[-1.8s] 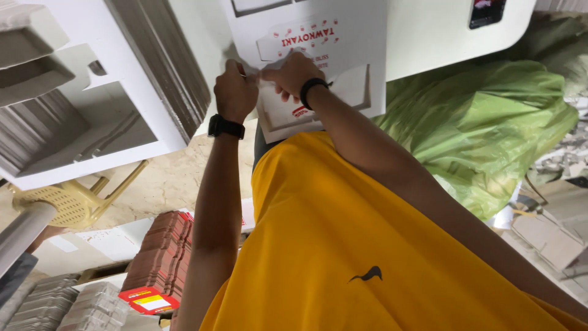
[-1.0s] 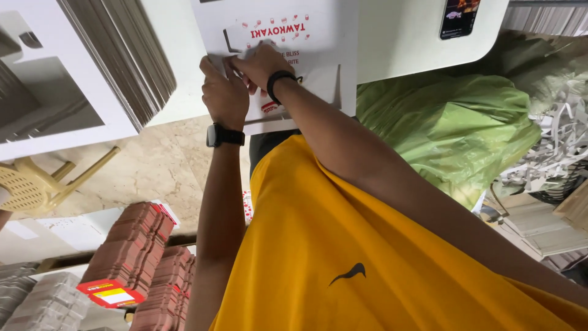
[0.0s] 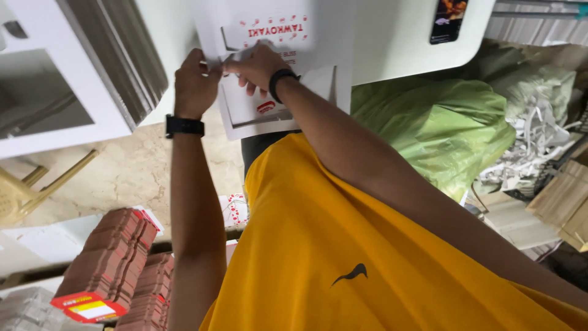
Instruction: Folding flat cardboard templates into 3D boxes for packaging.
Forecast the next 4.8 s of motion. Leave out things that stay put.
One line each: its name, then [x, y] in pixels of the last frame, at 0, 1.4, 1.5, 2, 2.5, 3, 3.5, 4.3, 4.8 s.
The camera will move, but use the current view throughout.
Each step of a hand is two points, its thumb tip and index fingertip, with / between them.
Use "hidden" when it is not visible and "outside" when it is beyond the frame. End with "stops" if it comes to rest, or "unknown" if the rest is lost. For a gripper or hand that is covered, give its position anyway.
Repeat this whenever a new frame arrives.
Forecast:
left hand: [218, 63]/[214, 66] [222, 62]/[200, 54] [223, 62]/[190, 46] [220, 63]/[205, 60] [213, 67]/[203, 60] [215, 67]/[205, 60] [213, 69]/[209, 60] [222, 87]/[213, 78] [227, 88]/[213, 72]
right hand: [223, 68]/[236, 73] [220, 60]/[241, 84] [221, 62]/[244, 81] [224, 62]/[240, 81] [221, 57]/[242, 79] [225, 61]/[239, 78] [228, 60]/[241, 72] [243, 107]/[256, 94] [244, 93]/[260, 101]

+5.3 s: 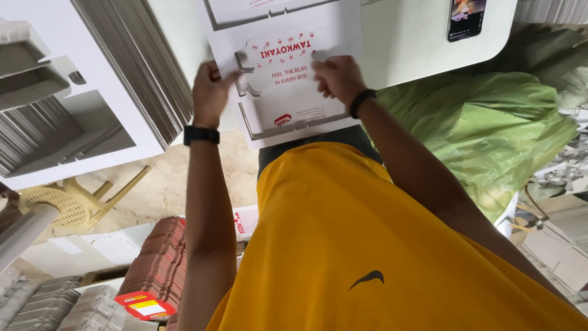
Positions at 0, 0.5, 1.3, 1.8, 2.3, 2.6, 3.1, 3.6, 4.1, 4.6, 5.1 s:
white die-cut cardboard frame stack: [283, 29] [279, 24] [345, 42] [277, 27] [281, 24] [283, 21] [278, 29] [273, 30] stops
left hand: [241, 72]/[225, 64] [219, 19]/[222, 21] [332, 105]/[327, 81] [222, 31]/[213, 50] [318, 51]/[272, 9] [318, 52]/[275, 4] [308, 59]/[258, 14] [308, 55]/[251, 13] [310, 56]/[250, 13] [309, 54]/[249, 9] [322, 72]/[260, 27]
right hand: [312, 64]/[314, 80] [260, 48]/[270, 74] [264, 46]/[280, 73] [313, 50]/[320, 72] [350, 38]/[353, 32] [340, 48]/[360, 30] [326, 53]/[344, 51] [324, 46]/[341, 40] [325, 46]/[340, 48] [329, 66]/[342, 46] [331, 70]/[340, 60]

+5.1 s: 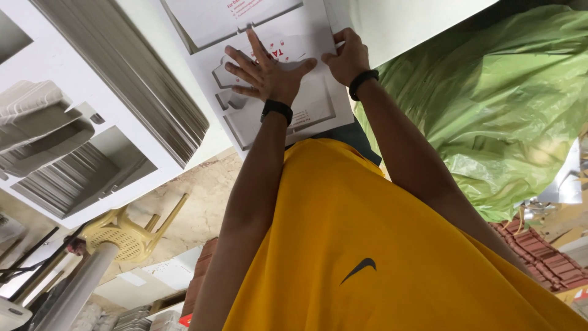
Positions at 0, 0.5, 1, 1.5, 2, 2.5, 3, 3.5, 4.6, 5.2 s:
left hand: [317, 61]/[246, 33] [316, 60]/[235, 33] [310, 63]/[232, 33] [305, 63]/[232, 30] [310, 61]/[233, 29] [313, 59]/[236, 28] [318, 84]/[275, 35] [320, 86]/[275, 36] [322, 85]/[291, 40] [269, 72]/[267, 66]
right hand: [325, 56]/[332, 44] [325, 57]/[331, 46] [316, 66]/[323, 54] [310, 75]/[329, 83] [312, 74]/[329, 80] [315, 65]/[322, 69] [307, 69]/[315, 75] [318, 46]/[315, 65] [305, 18]/[301, 41] [312, 13]/[308, 39]

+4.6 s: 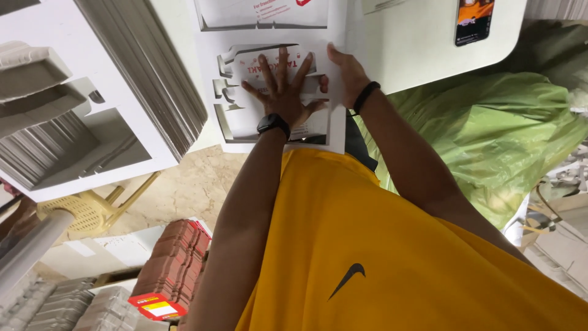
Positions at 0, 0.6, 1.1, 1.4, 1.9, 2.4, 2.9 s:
white die-cut cardboard frame stack: [270, 37] [277, 45] [287, 46] [306, 57] [338, 251] [224, 209] outside
left hand: [328, 105]/[308, 57] [280, 83]/[279, 75] [229, 75]/[209, 35] [227, 79]/[226, 41] [305, 275]/[330, 266] [172, 306]/[136, 309] outside
right hand: [327, 42]/[318, 62] [338, 44]/[328, 65] [352, 75]/[346, 73] [387, 89]/[373, 88] [336, 154]/[393, 74] [286, 141]/[299, 113] [58, 139]/outside

